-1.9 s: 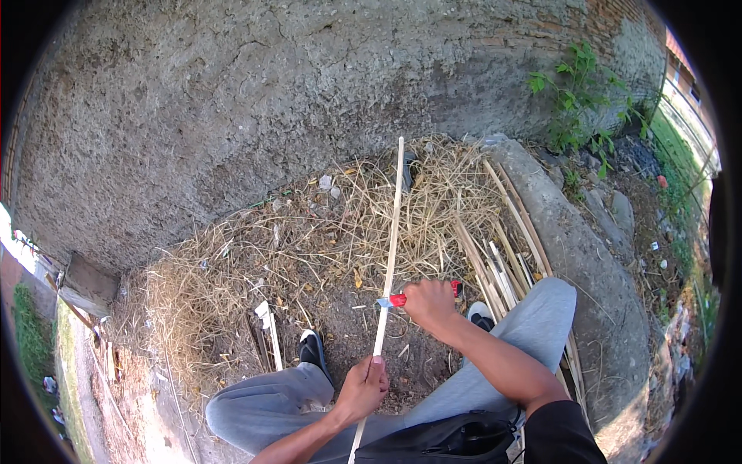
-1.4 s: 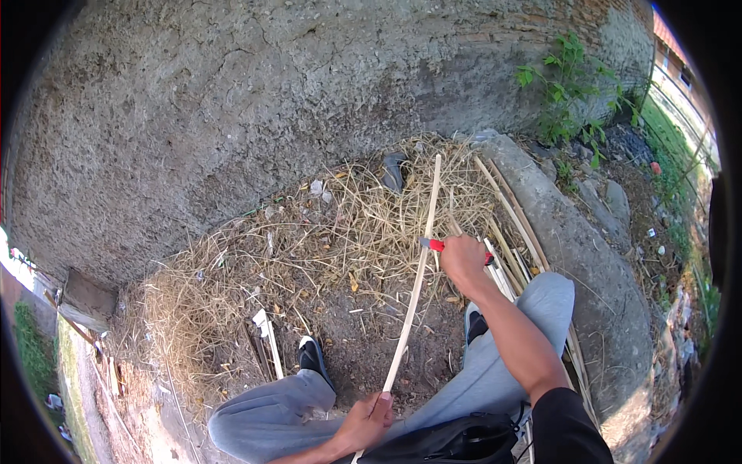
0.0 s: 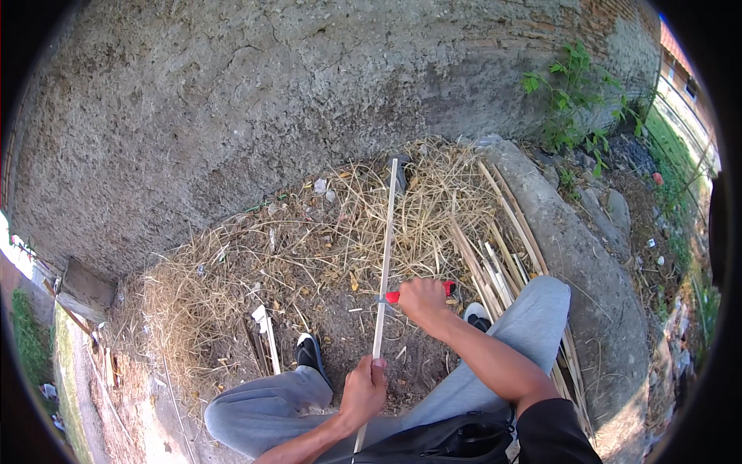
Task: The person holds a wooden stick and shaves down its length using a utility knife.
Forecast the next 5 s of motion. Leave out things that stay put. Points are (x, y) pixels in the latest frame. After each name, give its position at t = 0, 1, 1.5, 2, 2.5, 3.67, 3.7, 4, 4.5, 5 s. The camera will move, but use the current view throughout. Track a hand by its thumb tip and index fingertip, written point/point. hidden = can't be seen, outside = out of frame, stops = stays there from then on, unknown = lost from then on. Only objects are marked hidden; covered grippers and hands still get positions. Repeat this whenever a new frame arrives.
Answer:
long thin wooden stick: (381, 307) (384, 318) (373, 299) (381, 301) (381, 296) (380, 291) (382, 291) (396, 292) (406, 285) (379, 281)
red utility knife: (399, 297) (403, 283) (439, 254) (405, 296) (398, 302) (420, 277) (420, 277) (421, 280) (439, 258) (395, 315)
left hand: (379, 360)/(381, 369) (377, 364)/(384, 376) (360, 372)/(365, 382) (368, 366)/(377, 375) (372, 362)/(379, 373) (364, 362)/(374, 372) (366, 361)/(376, 371) (374, 355)/(386, 361) (376, 365)/(384, 376) (372, 344)/(381, 351)
right hand: (406, 294)/(410, 297) (411, 284)/(412, 286) (437, 259)/(441, 257) (407, 301)/(409, 298) (404, 305)/(407, 307) (398, 278)/(413, 293) (394, 279)/(407, 297) (390, 288)/(393, 290) (408, 264)/(414, 269) (395, 319)/(400, 316)

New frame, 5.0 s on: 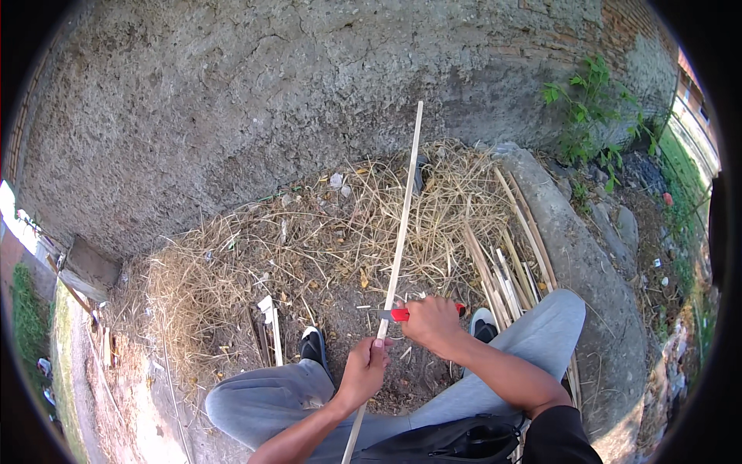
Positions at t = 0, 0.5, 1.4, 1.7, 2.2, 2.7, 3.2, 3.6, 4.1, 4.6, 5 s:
long thin wooden stick: (394, 278) (393, 279) (398, 276) (398, 278) (429, 285) (393, 281) (388, 287) (393, 283) (398, 290) (415, 281) (393, 282)
red utility knife: (407, 314) (407, 310) (408, 310) (409, 312) (456, 254) (438, 302) (429, 291) (408, 316) (413, 306) (442, 269) (405, 322)
left hand: (382, 341)/(390, 349) (387, 346)/(388, 357) (383, 343)/(383, 349) (387, 348)/(384, 354) (399, 370)/(398, 374) (374, 355)/(367, 348) (372, 351)/(368, 348) (373, 352)/(378, 354) (385, 364)/(387, 370) (386, 369)/(390, 377) (381, 357)/(382, 365)
right hand: (407, 318)/(411, 315) (410, 313)/(416, 312) (410, 314)/(414, 312) (413, 312)/(416, 315) (451, 264)/(456, 259) (422, 310)/(438, 310) (420, 297)/(429, 300) (408, 318)/(412, 316) (422, 306)/(424, 309) (438, 272)/(443, 274) (412, 323)/(417, 325)

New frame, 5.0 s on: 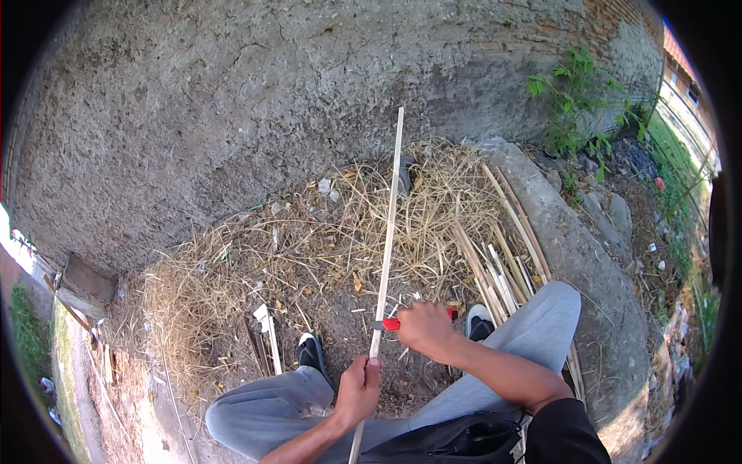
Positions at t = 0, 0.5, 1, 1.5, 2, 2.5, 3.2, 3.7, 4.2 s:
long thin wooden stick: (384, 284) (385, 295) (394, 288) (405, 294) (391, 287) (387, 303) (389, 302) (381, 301) (382, 308)
red utility knife: (399, 324) (401, 308) (436, 261) (435, 277) (414, 297) (415, 301) (416, 301) (410, 306) (403, 314)
left hand: (376, 360)/(379, 368) (379, 367)/(379, 374) (379, 374)/(380, 384) (377, 373)/(381, 382) (378, 339)/(383, 340) (376, 348)/(391, 353) (377, 345)/(390, 344) (377, 334)/(390, 337) (380, 336)/(390, 338)
right hand: (406, 324)/(411, 326) (407, 309)/(411, 313) (436, 268)/(443, 268) (407, 269)/(407, 275) (383, 298)/(382, 302) (380, 310)/(388, 318) (387, 302)/(383, 310) (389, 314)/(392, 315) (408, 317)/(409, 309)

